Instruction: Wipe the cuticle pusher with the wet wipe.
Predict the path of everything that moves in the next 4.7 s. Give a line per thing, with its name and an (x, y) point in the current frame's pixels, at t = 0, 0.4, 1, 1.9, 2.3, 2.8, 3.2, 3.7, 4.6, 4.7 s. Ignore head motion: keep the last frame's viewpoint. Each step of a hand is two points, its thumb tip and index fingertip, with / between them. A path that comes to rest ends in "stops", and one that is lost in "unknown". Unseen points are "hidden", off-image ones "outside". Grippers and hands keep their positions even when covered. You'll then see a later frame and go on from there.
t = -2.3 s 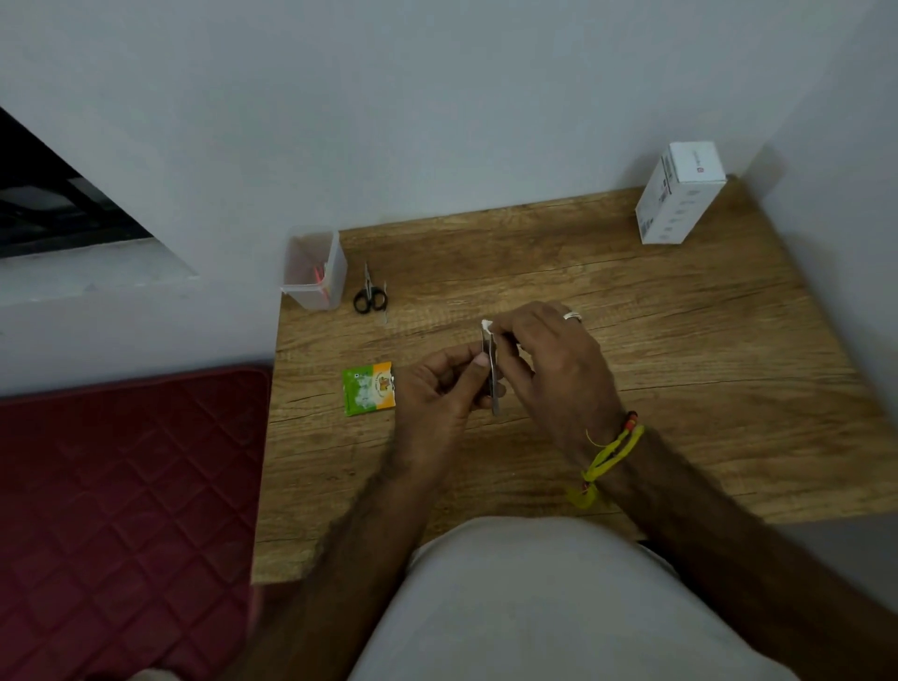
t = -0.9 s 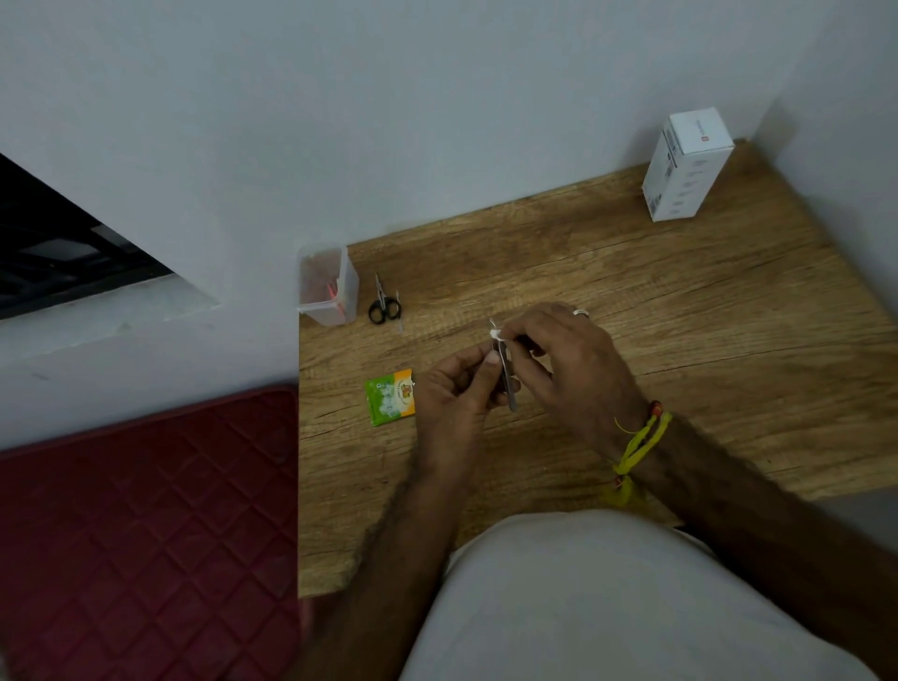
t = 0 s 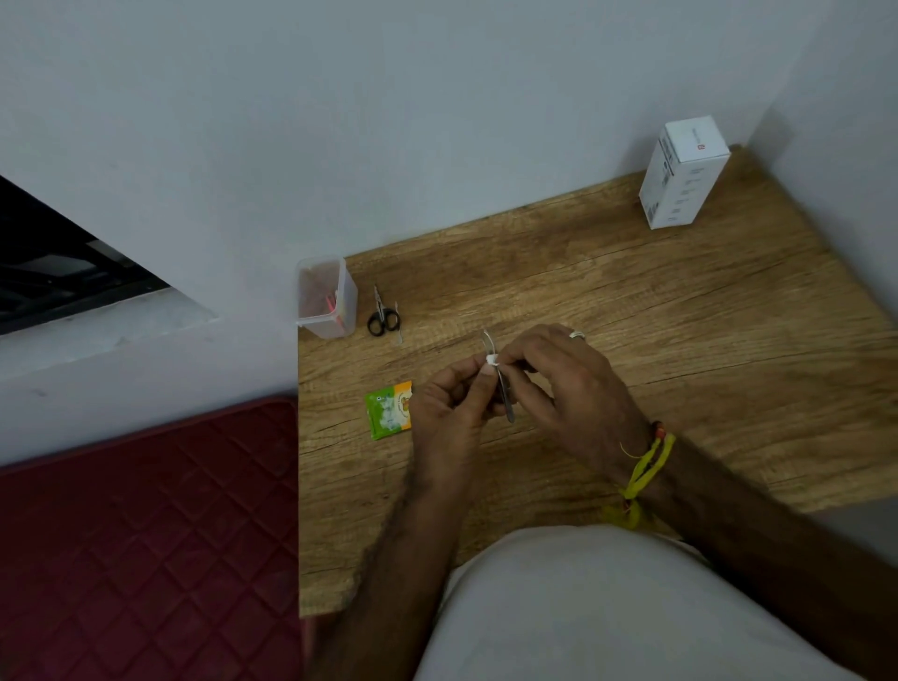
curved metal tweezers: (500, 376) (496, 377) (497, 374) (487, 344) (477, 336) (474, 329) (474, 332) (499, 352) (506, 366) (495, 353)
small folded white wet wipe: (491, 359) (488, 367) (489, 363) (490, 357) (488, 364) (495, 363) (489, 366) (508, 345) (493, 324) (486, 332)
left hand: (492, 371)/(500, 358) (487, 371)/(493, 361) (488, 371)/(487, 357) (473, 344)/(472, 338) (467, 338)/(468, 331) (463, 330)/(463, 324) (464, 333)/(464, 329) (491, 346)/(488, 341) (496, 363)/(500, 344) (495, 365)/(499, 348)
right hand: (505, 362)/(501, 359) (504, 368)/(499, 365) (502, 368)/(499, 366) (504, 366)/(497, 358) (503, 368)/(496, 364) (508, 370)/(504, 367) (505, 372)/(503, 372) (514, 344)/(514, 344) (507, 333)/(507, 333) (501, 337)/(499, 337)

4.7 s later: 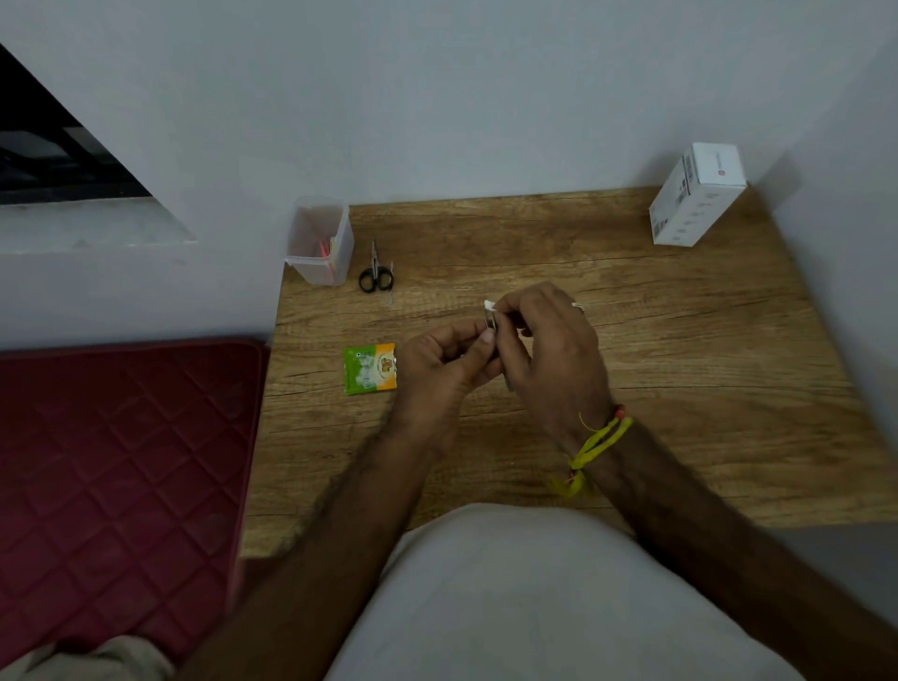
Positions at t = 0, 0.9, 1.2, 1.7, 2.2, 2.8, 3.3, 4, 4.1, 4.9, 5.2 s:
curved metal tweezers: (492, 329) (498, 347) (497, 344) (491, 331) (493, 328) (475, 320) (480, 321) (502, 337) (507, 341) (511, 372) (498, 370)
small folded white wet wipe: (490, 305) (494, 321) (494, 323) (495, 330) (496, 340) (493, 355) (489, 344) (506, 340) (512, 338) (518, 330) (511, 336)
left hand: (490, 340)/(496, 324) (492, 343)/(500, 330) (487, 340)/(494, 330) (487, 333)/(491, 325) (483, 322)/(486, 320) (463, 315)/(466, 312) (467, 318)/(470, 315) (498, 344)/(505, 334) (503, 344)/(510, 334) (501, 361)/(512, 352) (490, 356)/(502, 343)
right hand: (504, 313)/(502, 313) (508, 328)/(503, 323) (508, 333)/(504, 331) (510, 337)/(504, 334) (512, 347)/(506, 343) (507, 362)/(500, 355) (504, 353)/(499, 350) (521, 347)/(518, 343) (525, 344)/(523, 342) (520, 332)/(514, 332) (512, 342)/(501, 342)

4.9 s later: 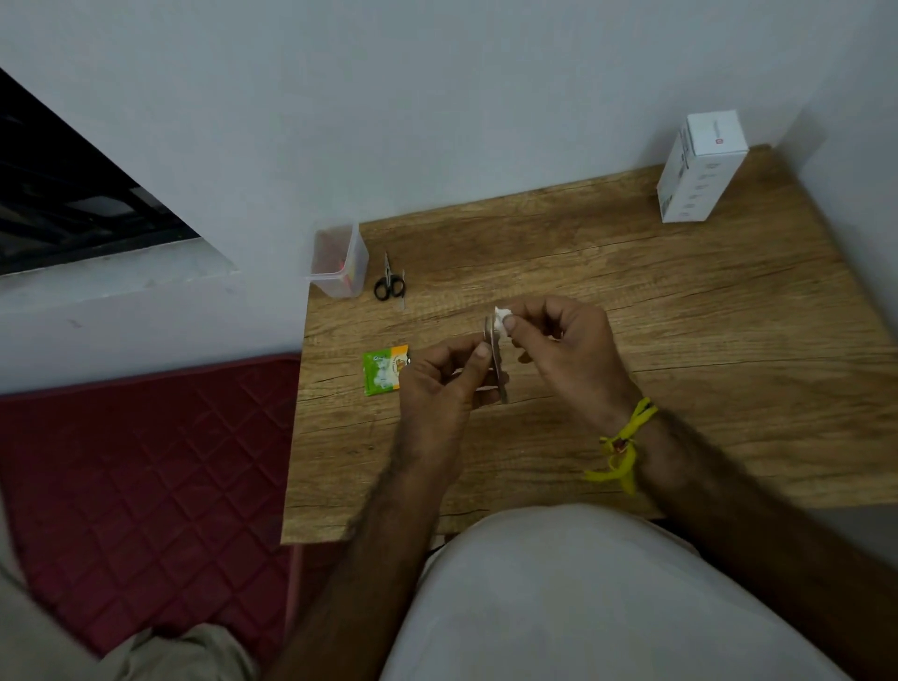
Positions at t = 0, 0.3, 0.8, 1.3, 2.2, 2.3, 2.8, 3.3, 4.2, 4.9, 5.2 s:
small folded white wet wipe: (502, 320) (497, 326) (512, 319) (497, 321) (488, 334) (490, 327) (499, 350) (496, 358) (502, 374) (496, 355) (493, 357)
left hand: (487, 350)/(495, 341) (479, 347)/(488, 334) (489, 339)/(497, 327) (486, 343)/(491, 331) (484, 350)/(489, 338) (486, 350)/(493, 337) (484, 337)/(486, 329) (485, 337)/(487, 338) (480, 338)/(479, 341) (481, 335)/(482, 335) (475, 330)/(476, 331)
right hand: (505, 322)/(500, 322) (498, 332)/(489, 333) (514, 320)/(498, 327) (503, 323)/(494, 326) (496, 331)/(486, 335) (497, 328)/(486, 331) (502, 346)/(496, 355) (500, 349)/(495, 359) (504, 365)/(503, 379) (500, 346)/(501, 355) (496, 349)/(496, 357)

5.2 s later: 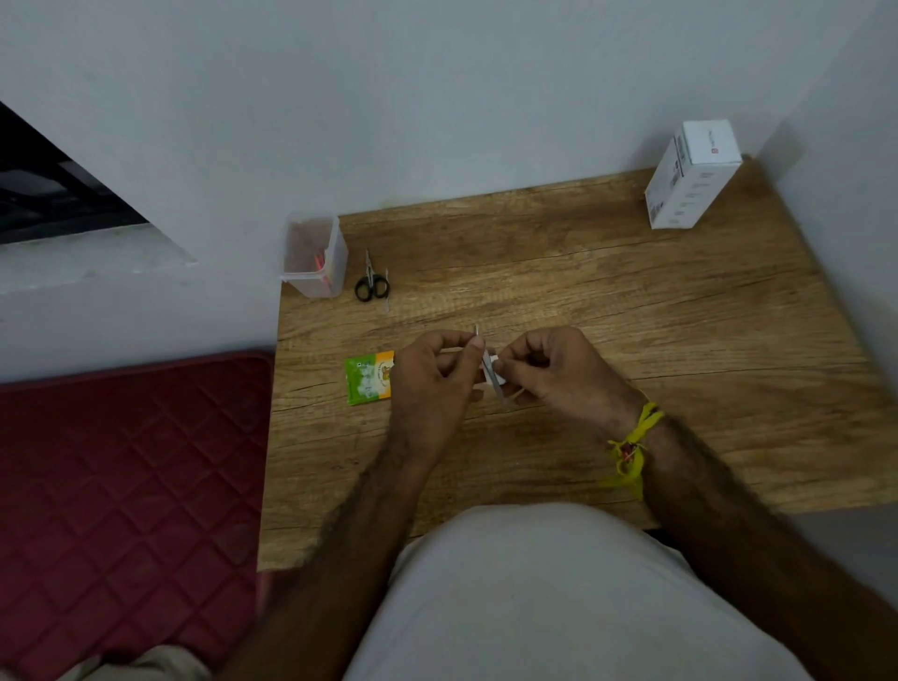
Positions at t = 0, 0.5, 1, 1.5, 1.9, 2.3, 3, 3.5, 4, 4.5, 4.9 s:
curved metal tweezers: (488, 365) (490, 375) (499, 368) (498, 374) (500, 367) (499, 370) (503, 370) (500, 381) stops
small folded white wet wipe: (494, 369) (504, 342) (505, 330) (499, 345) (495, 354) (500, 345) (498, 357) (497, 369) (492, 366) (501, 382) (502, 390)
left hand: (476, 341)/(475, 341) (482, 351)/(479, 349) (499, 370)/(495, 353) (499, 371)/(493, 356) (497, 370)/(495, 356) (493, 377)/(499, 351) (492, 373)/(490, 346) (478, 342)/(477, 338) (475, 347)/(475, 339) stops
right hand: (497, 362)/(497, 369) (508, 340)/(504, 344) (513, 327)/(509, 334) (507, 342)/(498, 348) (501, 347)/(494, 355) (505, 340)/(496, 348) (503, 348)/(499, 361) (501, 362)/(496, 374) (497, 364)/(492, 374) (499, 372)/(497, 384) (502, 380)/(503, 387)

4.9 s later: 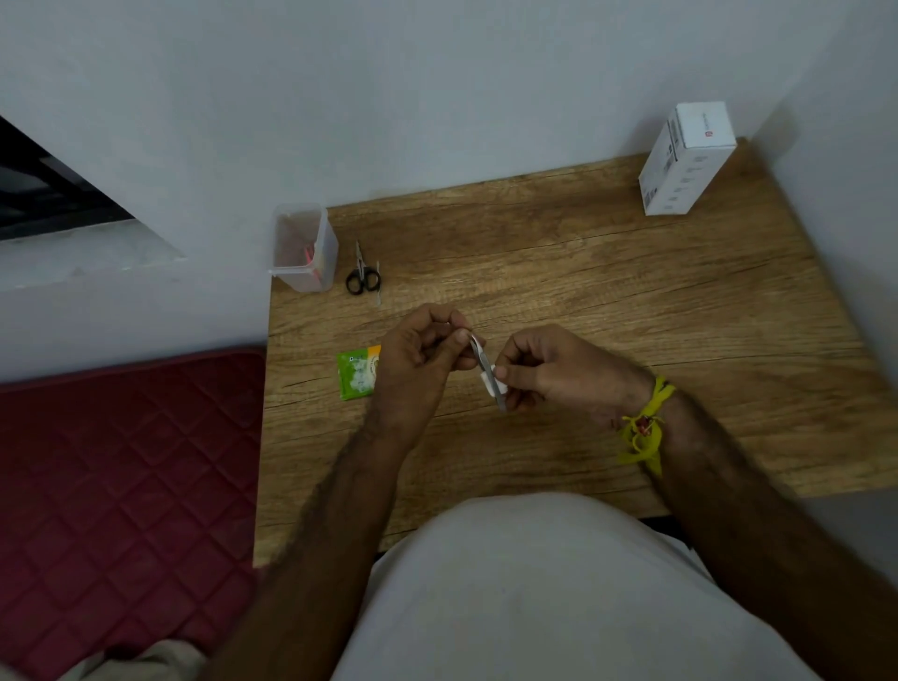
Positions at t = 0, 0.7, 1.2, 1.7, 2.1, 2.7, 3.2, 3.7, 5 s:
curved metal tweezers: (488, 371) (489, 372) (495, 386) (500, 368) (503, 367) (495, 365) (493, 361) (497, 357) (446, 356)
small folded white wet wipe: (494, 382) (492, 381) (488, 365) (493, 344) (495, 327) (520, 299) (477, 327) (490, 308) (474, 346)
left hand: (462, 337)/(463, 330) (460, 338)/(463, 333) (472, 351)/(473, 344) (492, 357)/(481, 328) (511, 383)/(501, 344) (501, 374)/(492, 337) (498, 371)/(500, 336) (497, 370)/(475, 311) (445, 368)/(434, 358)
right hand: (494, 372)/(495, 380) (492, 373)/(495, 381) (487, 357)/(486, 369) (493, 339)/(488, 347) (497, 326)/(490, 334) (529, 297)/(523, 303) (491, 327)/(490, 328) (494, 309)/(490, 319) (477, 339)/(478, 351)

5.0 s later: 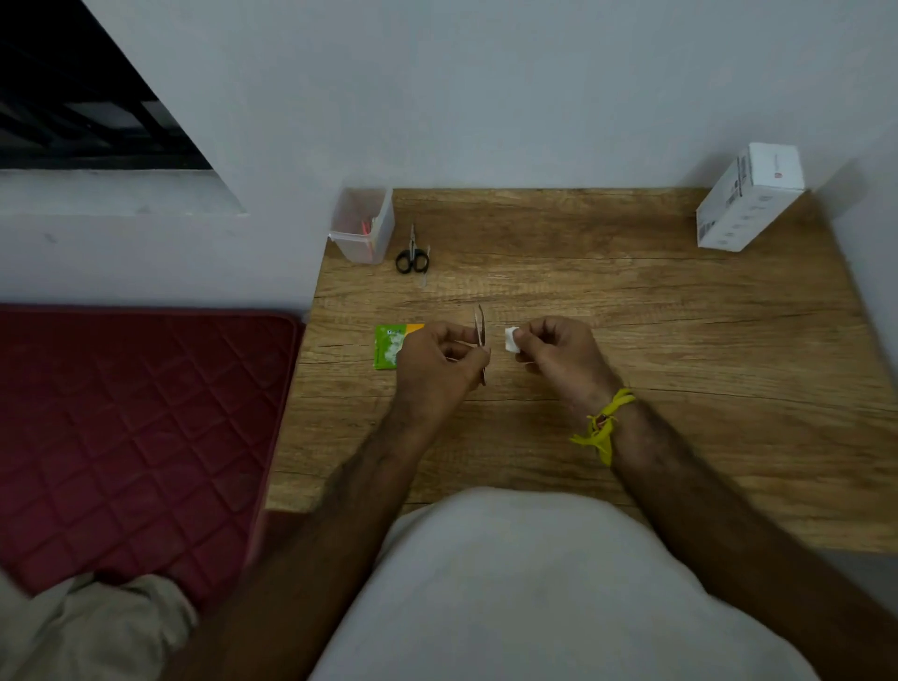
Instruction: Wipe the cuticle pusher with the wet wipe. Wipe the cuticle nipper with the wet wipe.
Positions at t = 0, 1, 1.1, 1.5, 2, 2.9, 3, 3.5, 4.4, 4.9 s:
curved metal tweezers: (481, 344) (394, 261) (378, 236) (369, 228) (360, 218) stops
small folded white wet wipe: (512, 338) hidden hidden hidden (479, 282) (496, 284) (514, 295) (561, 329) (526, 325) (523, 323)
slim metal cuticle pusher: (427, 267) (427, 267) (427, 267) (427, 267) (427, 267) (464, 289) (469, 292) (524, 351) (532, 363) (528, 359)
left hand: (484, 352)/(474, 341) (393, 272)/(384, 261) (368, 235)/(365, 225) (360, 215)/(341, 197) (431, 273)/(421, 272) (447, 281)/(449, 273) (459, 293)/(465, 289) (523, 361)/(529, 347) (523, 374)/(527, 352) (521, 375)/(527, 352)

